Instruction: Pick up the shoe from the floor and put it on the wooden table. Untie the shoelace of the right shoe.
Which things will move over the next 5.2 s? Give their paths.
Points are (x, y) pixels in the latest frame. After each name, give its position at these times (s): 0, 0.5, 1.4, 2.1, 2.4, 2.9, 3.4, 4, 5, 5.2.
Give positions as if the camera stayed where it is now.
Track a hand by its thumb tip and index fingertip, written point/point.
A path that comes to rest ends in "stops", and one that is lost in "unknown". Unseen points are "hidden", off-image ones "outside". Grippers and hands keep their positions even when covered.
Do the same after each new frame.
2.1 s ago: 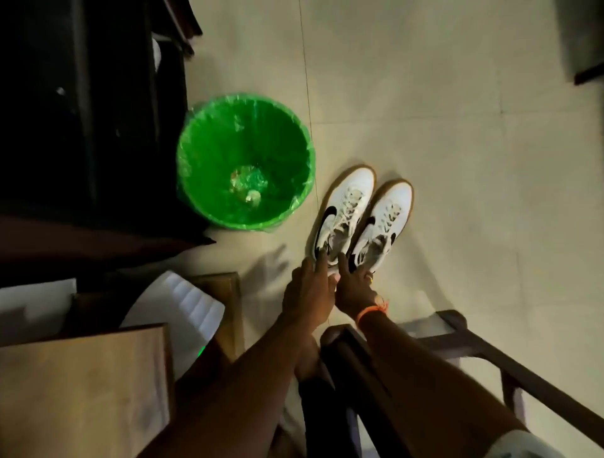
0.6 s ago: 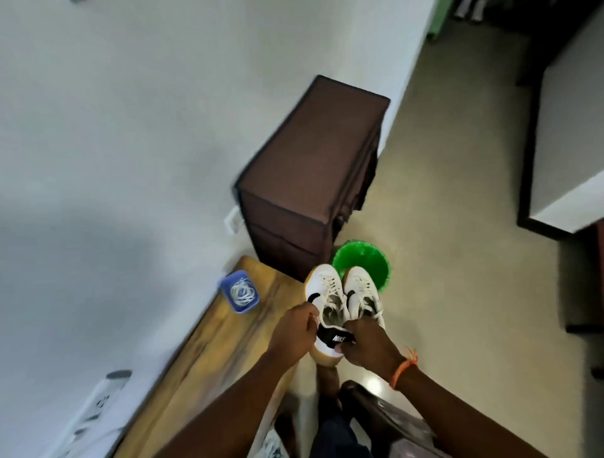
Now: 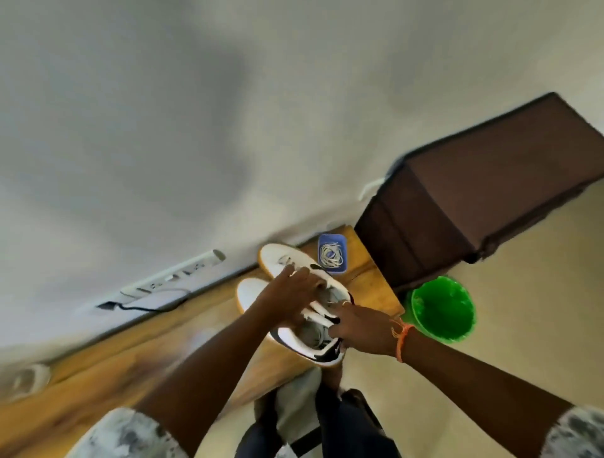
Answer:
white sneaker with black swoosh: (294, 330) (272, 338) (283, 337) (282, 343) (282, 349) stops
white sneaker with black swoosh: (304, 274) (250, 308) (254, 345) (253, 369) (249, 371) (234, 378) stops
white shoelace: hidden hidden (282, 333) (280, 338) (280, 344) (278, 350) (281, 350) (281, 343) stops
left hand: (305, 322)/(319, 289) (286, 314)/(279, 308) (281, 360)/(243, 323) (272, 373)/(238, 355) (273, 370)/(239, 358) (262, 347)/(259, 349) (257, 335)/(257, 339) (248, 338)/(240, 325) (257, 338)/(257, 333) (256, 335)/(257, 332)
right hand: (352, 345)/(347, 339) (316, 309)/(312, 310) (298, 344)/(301, 321) (291, 366)/(286, 321) (293, 374)/(285, 325) (275, 328)/(275, 318) (296, 307)/(300, 319) (285, 306)/(295, 305) (286, 324)/(271, 321) (286, 322)/(272, 319)

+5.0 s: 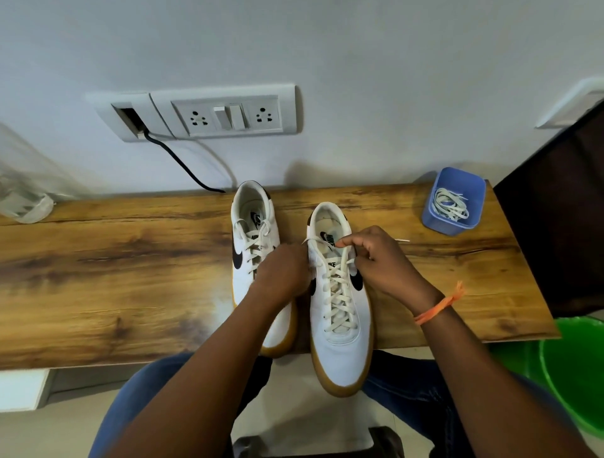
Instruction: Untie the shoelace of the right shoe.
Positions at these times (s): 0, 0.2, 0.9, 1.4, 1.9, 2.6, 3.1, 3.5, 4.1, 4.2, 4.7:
left hand: (302, 261)/(304, 257) (304, 256)/(306, 255) (350, 257)/(338, 262) (315, 263)/(303, 266) (341, 261)/(338, 252) (335, 244)/(336, 243) (335, 245)/(332, 233) (308, 235)/(312, 231) (328, 240)/(305, 251) (325, 241)/(301, 251) (325, 241)/(297, 253)
right hand: (356, 257)/(335, 243) (356, 255)/(336, 241) (358, 253)/(338, 233) (353, 245)/(341, 235) (346, 241)/(340, 233) (346, 243)/(341, 237) (346, 243)/(341, 235) (348, 243)/(342, 235) (326, 267)/(328, 267) (331, 266)/(333, 267) (327, 265)/(326, 259)

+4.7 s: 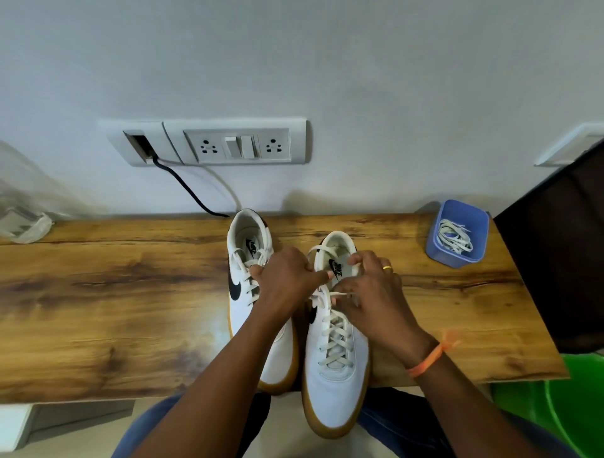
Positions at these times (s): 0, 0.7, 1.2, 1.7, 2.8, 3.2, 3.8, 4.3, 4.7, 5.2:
white sneaker with black swoosh: (336, 334) (337, 332) (349, 334) (344, 334) (346, 321) (348, 325) (350, 327) (350, 323) stops
white shoelace: (335, 326) (337, 322) (353, 316) (345, 319) (347, 313) (349, 323) (348, 315) (353, 309) (349, 314) (348, 315)
left hand: (331, 272)/(303, 285) (309, 285)/(303, 299) (335, 302)/(325, 328) (334, 291)/(321, 319) (325, 259)/(313, 277) (348, 318)/(325, 330) (342, 314)/(326, 343) (341, 310)/(329, 327) (339, 312)/(330, 330) (329, 320)/(331, 325)
right hand: (333, 299)/(332, 291) (334, 293)/(331, 282) (378, 284)/(385, 295) (354, 286)/(349, 287) (387, 264)/(383, 250) (348, 303)/(348, 302) (353, 297)/(348, 286) (386, 299)/(381, 300) (362, 292)/(358, 295) (349, 312)/(348, 305)

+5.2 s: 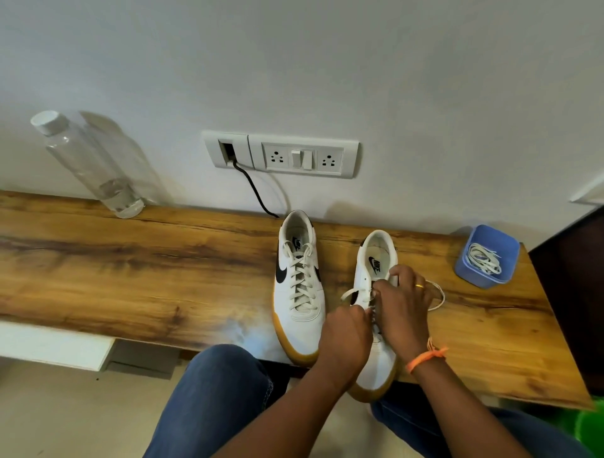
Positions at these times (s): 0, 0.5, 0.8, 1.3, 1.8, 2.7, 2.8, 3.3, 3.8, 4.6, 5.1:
white sneaker with black swoosh: (375, 316) (376, 315) (376, 316) (375, 313) (374, 316) (363, 301) stops
white shoelace: (375, 309) (380, 305) (377, 310) (380, 307) (380, 311) (368, 296) (367, 294) (365, 291) (362, 284) (366, 294) (363, 288)
left hand: (358, 310)/(359, 317) (367, 304)/(362, 317) (364, 306)/(359, 321) (362, 306)/(357, 319) (377, 294)/(372, 296) (367, 276)/(367, 279) (365, 272)/(364, 279) (362, 260)/(365, 256) (319, 231)/(323, 236) (365, 273)/(365, 275) (344, 245)/(350, 233)
right hand: (376, 307)/(376, 300) (415, 296)/(415, 281) (378, 297)/(378, 296) (429, 288)/(420, 291) (383, 315)/(385, 315) (367, 294)/(372, 283) (366, 293)/(373, 282) (365, 292)/(370, 283) (366, 292)/(371, 287) (365, 294)/(369, 275) (366, 292)/(371, 284)

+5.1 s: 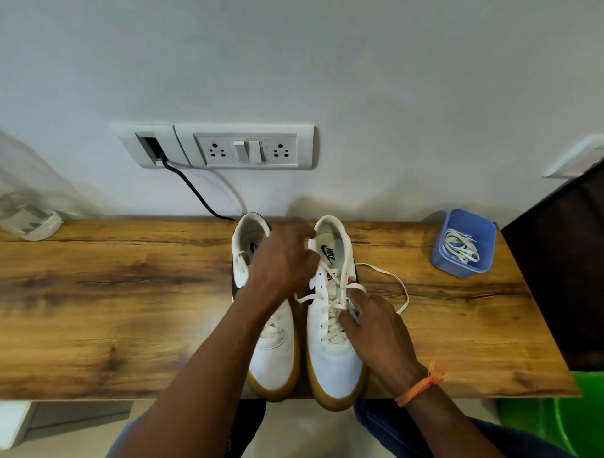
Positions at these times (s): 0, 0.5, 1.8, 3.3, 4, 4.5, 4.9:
left hand: (308, 251)/(315, 235) (326, 261)/(320, 266) (335, 281)/(335, 289) (334, 296)/(331, 304) (335, 291)/(329, 298) (301, 260)/(291, 266) (329, 276)/(335, 281)
right hand: (338, 304)/(344, 292) (338, 304)/(342, 286) (336, 306)/(355, 261) (366, 296)/(339, 263) (331, 318)/(362, 294) (333, 317)/(350, 296) (331, 316)/(344, 292)

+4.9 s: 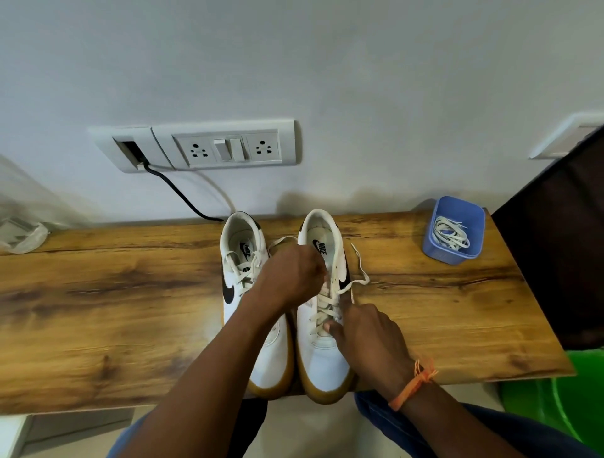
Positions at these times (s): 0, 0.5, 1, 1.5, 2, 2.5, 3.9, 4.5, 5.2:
white shoelace: (327, 302) (327, 306) (326, 302) (328, 305) (316, 297) (319, 302) (314, 302) (327, 303) (335, 298)
left hand: (319, 271)/(326, 275) (326, 287)/(318, 290) (315, 264)/(323, 251) (329, 285)/(328, 275) (283, 244)/(279, 256) (299, 252)/(300, 241) (285, 286)/(287, 282) (322, 268)/(301, 281) (327, 312)/(320, 314)
right hand: (323, 311)/(336, 286) (326, 311)/(335, 290) (325, 311)/(335, 291) (326, 311)/(335, 291) (327, 314)/(339, 277) (334, 307)/(340, 262) (321, 299)/(319, 295) (342, 287)/(341, 287) (354, 281)/(355, 296)

